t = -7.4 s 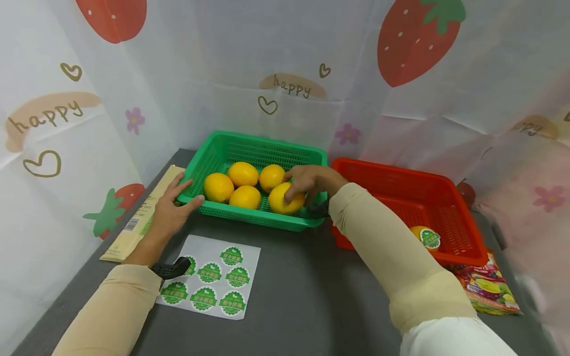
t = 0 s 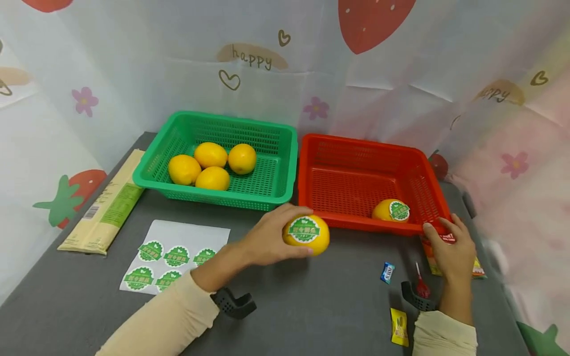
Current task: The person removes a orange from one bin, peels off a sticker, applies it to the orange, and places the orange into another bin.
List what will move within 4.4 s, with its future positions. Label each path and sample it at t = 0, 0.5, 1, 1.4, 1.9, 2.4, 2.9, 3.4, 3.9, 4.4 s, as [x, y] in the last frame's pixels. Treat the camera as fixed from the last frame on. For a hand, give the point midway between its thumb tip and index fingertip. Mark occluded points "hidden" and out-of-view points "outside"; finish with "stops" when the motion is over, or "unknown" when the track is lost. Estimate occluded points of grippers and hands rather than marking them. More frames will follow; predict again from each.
orange: [306, 234] [360, 190] [363, 207] [361, 209] [361, 209] [361, 209] [361, 209] [361, 209] [361, 209] hidden
round green and white sticker: [305, 229] [360, 181] [365, 200] [363, 205] [363, 205] [363, 205] [363, 205] [363, 205] [363, 205] hidden
left hand: [309, 228] [355, 185] [358, 201] [358, 188] [280, 153] [184, 156] [161, 165] stops

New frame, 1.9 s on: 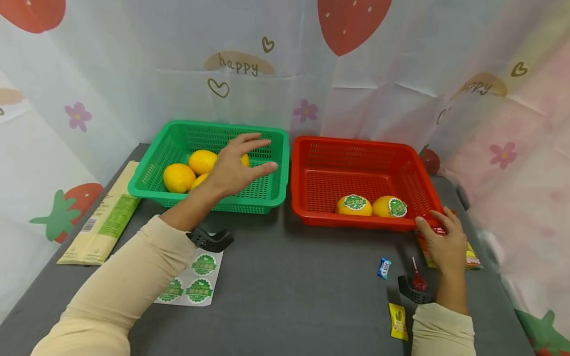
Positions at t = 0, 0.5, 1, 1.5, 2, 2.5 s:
left hand: [270, 156] [177, 163] [155, 174] stops

